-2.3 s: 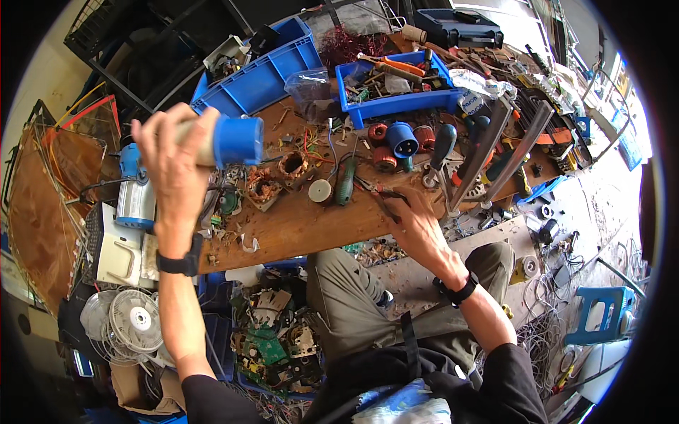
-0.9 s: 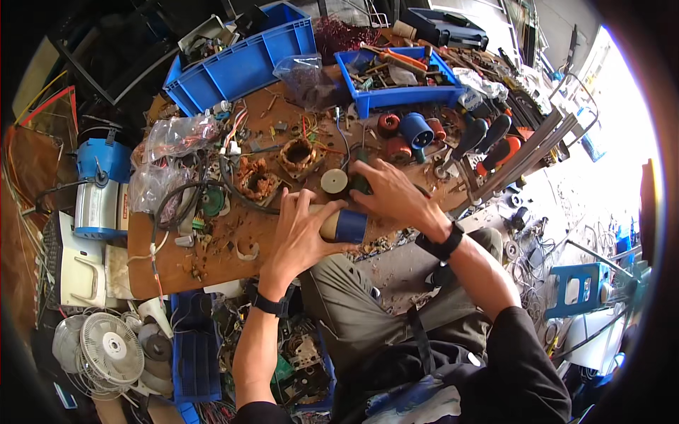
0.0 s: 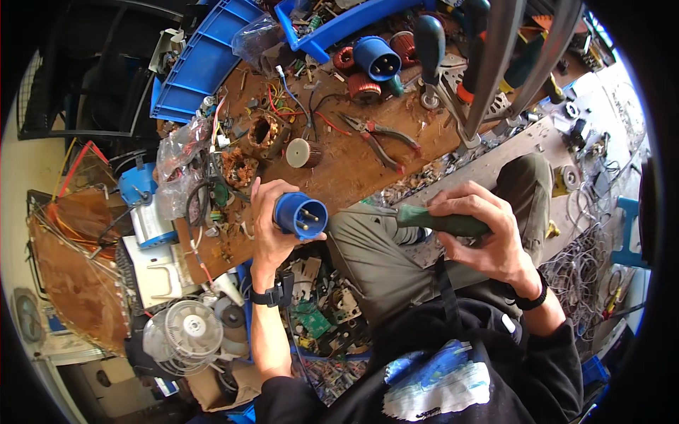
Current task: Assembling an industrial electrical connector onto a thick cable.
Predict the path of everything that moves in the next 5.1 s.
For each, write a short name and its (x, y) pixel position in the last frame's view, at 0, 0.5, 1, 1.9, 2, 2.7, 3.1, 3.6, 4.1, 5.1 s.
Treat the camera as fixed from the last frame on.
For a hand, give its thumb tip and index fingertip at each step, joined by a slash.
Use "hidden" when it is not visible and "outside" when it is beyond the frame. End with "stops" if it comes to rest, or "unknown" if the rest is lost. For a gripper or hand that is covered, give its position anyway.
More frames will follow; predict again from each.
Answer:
blue and cream industrial plug with black cable: (297, 214) (276, 212) (279, 209) (296, 203) (300, 203) (309, 203) (319, 202) (330, 200) (333, 199) (339, 193)
green-handled screwdriver: (426, 218) (394, 226) (360, 224) (363, 198) (367, 204) (378, 187) (373, 196) (386, 193) (381, 191) (397, 183)
left hand: (328, 234)/(295, 192) (310, 237)/(275, 188) (313, 231)/(282, 188) (323, 224)/(300, 185) (326, 225)/(305, 186) (332, 224)/(311, 185) (339, 217)/(315, 184) (353, 213)/(325, 183) (357, 209)/(327, 181) (362, 203)/(328, 176)
right hand: (440, 236)/(434, 207) (396, 256)/(394, 224) (360, 253)/(359, 220) (351, 213)/(377, 192) (356, 219)/(375, 197) (371, 179)/(376, 170) (384, 213)/(377, 189) (407, 217)/(384, 194) (397, 197)/(390, 172) (418, 177)/(424, 152)

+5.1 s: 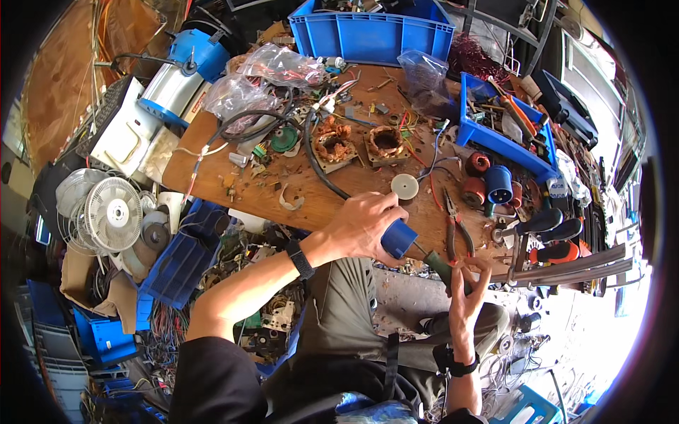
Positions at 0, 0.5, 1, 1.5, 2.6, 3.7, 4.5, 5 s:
green-handled screwdriver: (439, 266) (447, 265) stops
right hand: (452, 272)/(467, 261) (455, 276)/(467, 268) (459, 274)/(471, 265) (461, 268)/(463, 263) (462, 267)/(468, 259) (464, 267)/(469, 258) stops

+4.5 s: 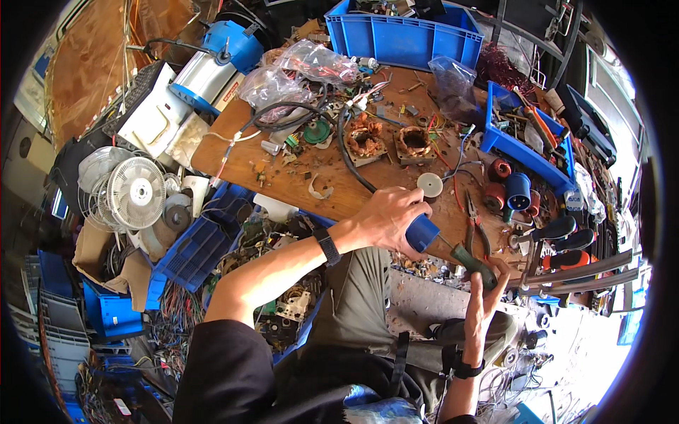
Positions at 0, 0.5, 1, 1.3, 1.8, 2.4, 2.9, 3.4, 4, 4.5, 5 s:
blue and cream industrial plug with black cable: (419, 231) (419, 232) (417, 232) (412, 231) (404, 225) (393, 216) (390, 211) (389, 209) (385, 204) (384, 210) (386, 215)
green-handled screwdriver: (468, 261) (467, 262) (465, 265) (461, 266) (455, 259) (465, 265) (467, 260) (472, 261) (474, 286) (448, 276) (431, 274)
left hand: (424, 255)/(423, 214) (423, 257)/(423, 213) (422, 255)/(421, 215) (415, 252)/(420, 217) (408, 250)/(413, 215) (394, 239)/(408, 209) (391, 238)/(404, 204) (392, 239)/(405, 201) (386, 232)/(396, 197) (384, 230)/(398, 201) (384, 235)/(399, 207)
right hand: (483, 271)/(492, 259) (484, 270)/(493, 258) (477, 274)/(492, 258) (467, 274)/(487, 259) (457, 268)/(476, 256) (450, 278)/(481, 257) (451, 272)/(485, 248) (455, 270)/(486, 251) (460, 300)/(485, 283) (433, 288)/(456, 274) (428, 278)/(433, 278)

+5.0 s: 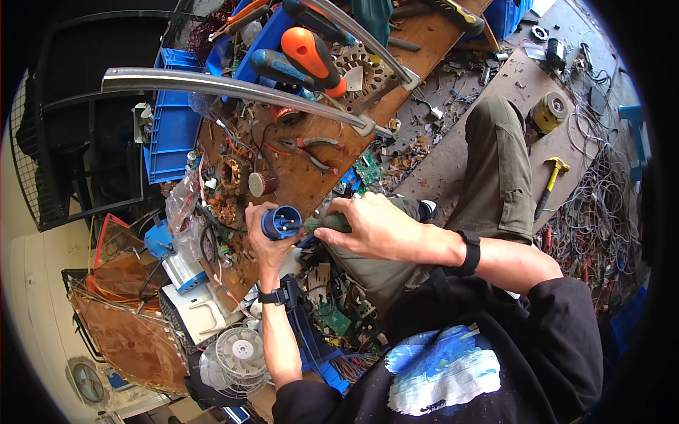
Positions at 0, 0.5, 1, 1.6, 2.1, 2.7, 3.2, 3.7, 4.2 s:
blue and cream industrial plug with black cable: (280, 223) (288, 223) (289, 220) (298, 215) (306, 209) (308, 203) stops
green-handled screwdriver: (325, 224) (333, 226) (336, 225) (341, 217) (358, 208) (367, 198) (356, 202) (367, 199) (360, 204)
left hand: (302, 227)/(277, 210) (310, 228)/(283, 207) (312, 226)/(283, 205) (319, 221)/(289, 203) (323, 220)/(291, 198) (327, 213)/(291, 192) stops
right hand: (319, 235)/(340, 216) (339, 239)/(337, 220) (333, 216)/(337, 232) (343, 223)/(341, 204) (359, 193)/(369, 213) (374, 175)/(379, 193) (366, 196)/(369, 195) (380, 211)/(378, 190) (378, 214)/(370, 200)

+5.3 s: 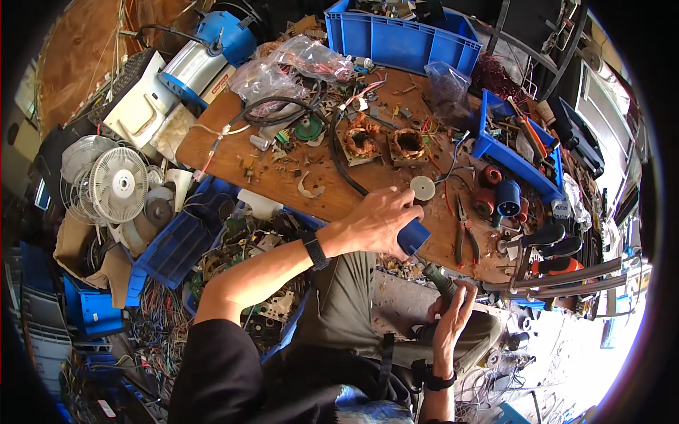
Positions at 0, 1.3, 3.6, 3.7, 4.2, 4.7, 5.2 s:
blue and cream industrial plug with black cable: (411, 235) (412, 236) (403, 234) (402, 233) (398, 233) stops
right hand: (454, 289)/(454, 287) (449, 290)/(453, 286) (449, 290)/(456, 282) (440, 293)/(453, 285) stops

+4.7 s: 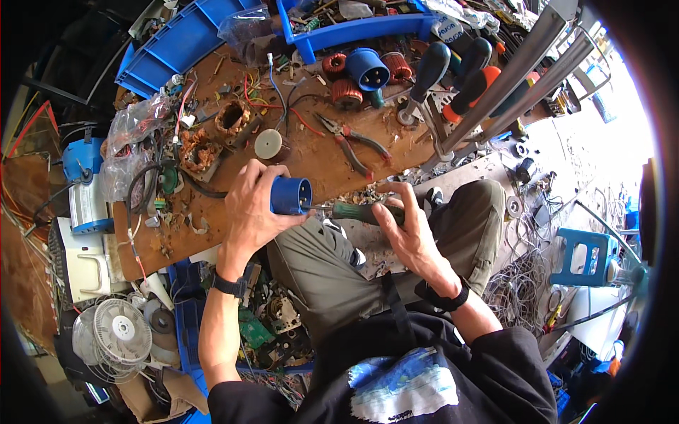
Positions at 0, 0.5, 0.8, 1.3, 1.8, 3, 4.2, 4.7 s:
blue and cream industrial plug with black cable: (287, 195) (287, 194) (287, 194) (282, 198) (273, 204) (266, 205) stops
left hand: (304, 210)/(284, 177) (306, 210)/(285, 176) (302, 209)/(283, 175) (299, 213)/(281, 181) (289, 217)/(274, 181) (280, 219)/(268, 185) stops
right hand: (372, 210)/(383, 191) (370, 213)/(379, 189) (370, 215)/(379, 187) (363, 224)/(381, 185) (357, 233)/(370, 193) (355, 234)/(363, 192) (359, 225)/(372, 184) (361, 234)/(369, 204)

